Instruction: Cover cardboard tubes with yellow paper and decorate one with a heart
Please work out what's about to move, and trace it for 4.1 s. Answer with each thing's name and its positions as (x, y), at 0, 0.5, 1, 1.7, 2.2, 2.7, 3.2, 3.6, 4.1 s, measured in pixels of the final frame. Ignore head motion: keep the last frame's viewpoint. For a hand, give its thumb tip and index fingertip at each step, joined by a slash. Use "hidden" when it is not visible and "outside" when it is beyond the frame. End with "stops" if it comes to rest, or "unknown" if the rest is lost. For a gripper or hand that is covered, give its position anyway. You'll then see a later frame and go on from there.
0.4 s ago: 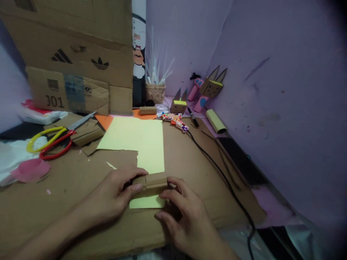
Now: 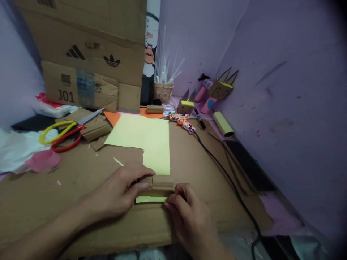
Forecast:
left hand: (147, 182)/(156, 176) (147, 184)/(155, 177) (147, 182)/(157, 177) (146, 183)/(155, 177) (130, 203)/(136, 207) (142, 214)/(140, 211) (148, 218)/(143, 219) (143, 196)/(140, 205) (135, 190)/(139, 189)
right hand: (171, 202)/(168, 203) (172, 196)/(166, 202) (172, 192)/(166, 195) (174, 203)/(173, 198) (169, 198)/(173, 208) (169, 197)/(173, 208) (169, 197)/(173, 209) (158, 219)/(166, 207) (166, 203)/(173, 210)

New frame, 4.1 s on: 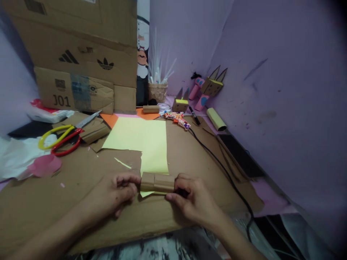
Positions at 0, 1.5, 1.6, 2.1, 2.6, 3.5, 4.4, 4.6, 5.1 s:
brown cardboard tube: (157, 183) (158, 194) (157, 196) (161, 190) (160, 189) (164, 192) (170, 193) (167, 193) (166, 195)
left hand: (138, 186)/(141, 185) (151, 129)/(148, 127) (147, 126)/(148, 125) (147, 128)/(149, 125) (156, 187)/(162, 172) (154, 199)/(158, 182) (157, 200)/(167, 188) (157, 200)/(169, 188) (136, 213)/(144, 220)
right hand: (167, 195)/(174, 200) (171, 201)/(169, 203) (171, 203)/(169, 203) (173, 199)/(175, 201) (174, 199)/(178, 202) (174, 170)/(165, 170) (187, 199)/(189, 198) (178, 204)/(182, 202) (177, 199)/(182, 205)

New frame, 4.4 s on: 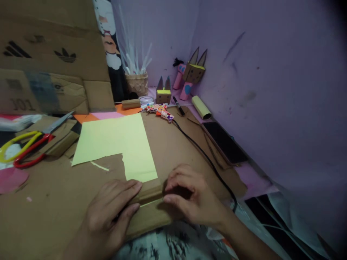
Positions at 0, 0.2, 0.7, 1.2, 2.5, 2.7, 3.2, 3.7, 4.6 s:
brown cardboard tube: (145, 193) (144, 193) (145, 194) (144, 192) (141, 177) (140, 177) (142, 175) (141, 181) (139, 185)
left hand: (133, 202)/(142, 188) (133, 202)/(143, 188) (105, 222)/(116, 226) (139, 232)/(134, 229) (132, 209)/(136, 213) (127, 191)/(131, 195) (117, 190)/(121, 171) (126, 186)/(125, 168) (116, 190)/(121, 182)
right hand: (163, 198)/(166, 195) (157, 203)/(161, 200) (157, 198)/(162, 202) (156, 198)/(165, 202) (153, 182)/(160, 186) (154, 182)/(162, 189) (150, 182)/(163, 188) (152, 185)/(160, 192) (160, 183)/(156, 191)

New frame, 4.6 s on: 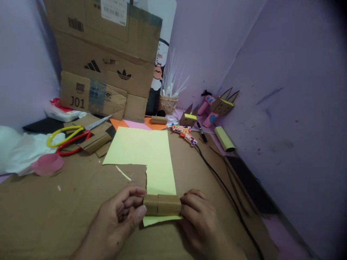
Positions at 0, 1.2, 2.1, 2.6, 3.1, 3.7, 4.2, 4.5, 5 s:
brown cardboard tube: (162, 205) (160, 197) (165, 199) (165, 205) (164, 208) (162, 208) (162, 211) (162, 212) (163, 216)
yellow paper sheet: (145, 152) (143, 157) (144, 158) (144, 159) (144, 158) (144, 158) (143, 159) (144, 159) (148, 159)
left hand: (142, 204)/(144, 196) (150, 192)/(147, 190) (155, 200)/(149, 195) (153, 221)/(152, 201) (155, 218)/(150, 211) (151, 212)/(148, 215) (153, 214)/(147, 204) (154, 214)/(150, 204) (153, 218)/(148, 207)
right hand: (183, 210)/(177, 218) (187, 215)/(179, 221) (179, 214)/(181, 211) (177, 210)/(182, 216) (174, 216)/(182, 210) (172, 213)/(180, 215) (173, 213)/(181, 218) (173, 214)/(182, 220) (181, 180)/(179, 181)

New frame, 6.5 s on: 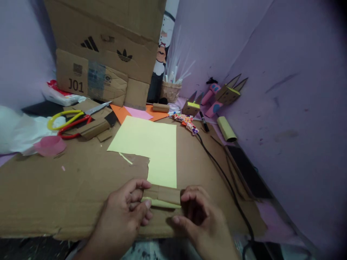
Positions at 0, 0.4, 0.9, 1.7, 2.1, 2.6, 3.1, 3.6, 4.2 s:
right hand: (175, 210)/(182, 201) (168, 209)/(168, 216) (171, 212)/(168, 219) (171, 212)/(171, 219) (170, 209)/(171, 220) (169, 208)/(172, 220) (169, 209)/(174, 222) (171, 208)/(178, 226) (171, 208)/(176, 225)

